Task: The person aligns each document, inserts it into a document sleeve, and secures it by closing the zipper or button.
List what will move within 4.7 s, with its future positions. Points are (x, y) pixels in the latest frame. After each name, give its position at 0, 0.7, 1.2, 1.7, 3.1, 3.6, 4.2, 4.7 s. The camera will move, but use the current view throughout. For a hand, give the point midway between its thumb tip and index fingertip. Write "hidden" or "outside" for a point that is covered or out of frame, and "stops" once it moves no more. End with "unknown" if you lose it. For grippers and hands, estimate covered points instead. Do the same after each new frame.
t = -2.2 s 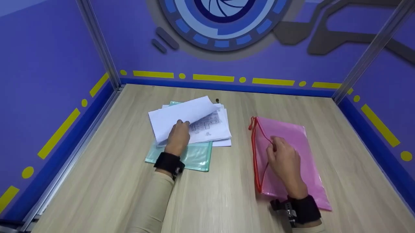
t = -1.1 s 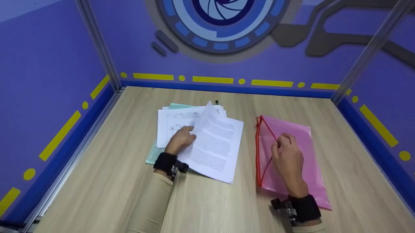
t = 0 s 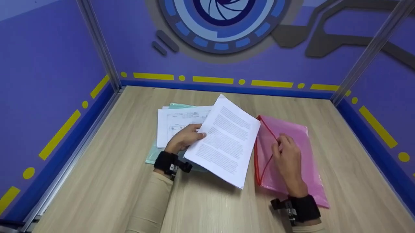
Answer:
pink zipper document sleeve: (289, 159) (289, 159) (288, 160) (287, 159) (283, 159) (281, 159) (274, 161) (272, 162)
white printed text document: (224, 140) (234, 141) (238, 145) (242, 147) (253, 150) (256, 152) (261, 158) (265, 160)
left hand: (211, 134) (219, 135) (224, 141) (228, 143) (241, 146) (244, 150) (247, 154) (249, 155)
right hand: (278, 144) (273, 147) (272, 147) (271, 145) (266, 144) (264, 143) (256, 150) (254, 147)

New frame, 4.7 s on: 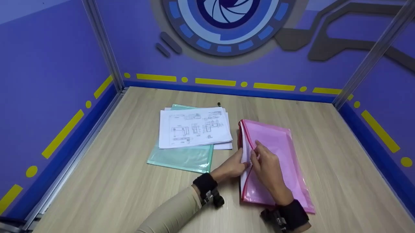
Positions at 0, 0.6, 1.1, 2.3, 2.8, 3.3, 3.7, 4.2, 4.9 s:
left hand: (251, 157) (251, 164) (253, 164) (245, 150) (241, 132) (234, 126) (229, 128) (222, 128) (216, 129)

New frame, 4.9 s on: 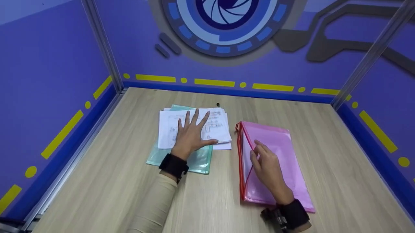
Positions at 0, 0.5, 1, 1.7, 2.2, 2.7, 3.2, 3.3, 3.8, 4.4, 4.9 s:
white technical drawing document: (195, 128) (195, 128) (194, 129) (189, 123) (188, 125) (190, 123) (190, 124) (188, 124) (188, 120) (224, 101) (214, 103)
left hand: (215, 130) (207, 137) (205, 140) (197, 131) (196, 132) (196, 131) (194, 134) (194, 134) (195, 125) (200, 108) (200, 109)

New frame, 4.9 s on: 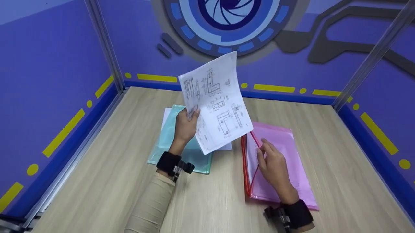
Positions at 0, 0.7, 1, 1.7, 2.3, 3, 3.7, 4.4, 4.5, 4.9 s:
white technical drawing document: (216, 103) (220, 120) (223, 130) (219, 152) (228, 148) (228, 146) (231, 148) stops
left hand: (201, 109) (206, 118) (210, 127) (211, 146) (218, 140) (214, 142) (217, 144) stops
right hand: (260, 154) (267, 151) (270, 150) (272, 149) (267, 145) (262, 150) (264, 146) (265, 145) (265, 145) (261, 148)

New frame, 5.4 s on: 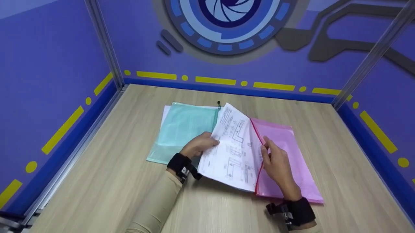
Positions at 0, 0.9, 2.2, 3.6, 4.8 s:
pink zipper document sleeve: (283, 161) (284, 161) (279, 159) (272, 161) (264, 162)
white technical drawing document: (236, 150) (242, 152) (250, 153) (258, 159) (261, 162)
left hand: (223, 144) (224, 147) (234, 150) (242, 157) (244, 158)
right hand: (263, 146) (268, 142) (262, 143) (254, 145) (248, 147)

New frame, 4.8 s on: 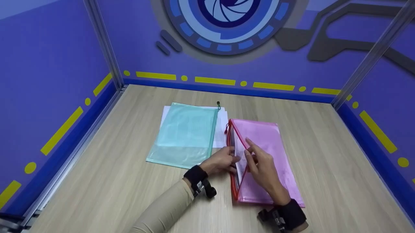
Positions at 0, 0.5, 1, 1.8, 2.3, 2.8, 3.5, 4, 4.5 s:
pink zipper document sleeve: (263, 162) (265, 161) (270, 160) (278, 159) (281, 152) (283, 141) (272, 141) (256, 134) (253, 132)
white technical drawing document: (261, 162) (263, 161) (270, 160) (278, 159) (281, 152) (283, 141) (272, 141) (256, 133) (253, 132)
left hand: (244, 158) (242, 155) (230, 141) (227, 139) (220, 128) (222, 123) (242, 137) (245, 143) (247, 149)
right hand: (248, 148) (250, 147) (255, 155) (255, 166) (271, 161) (285, 146) (281, 147) (265, 147) (246, 154)

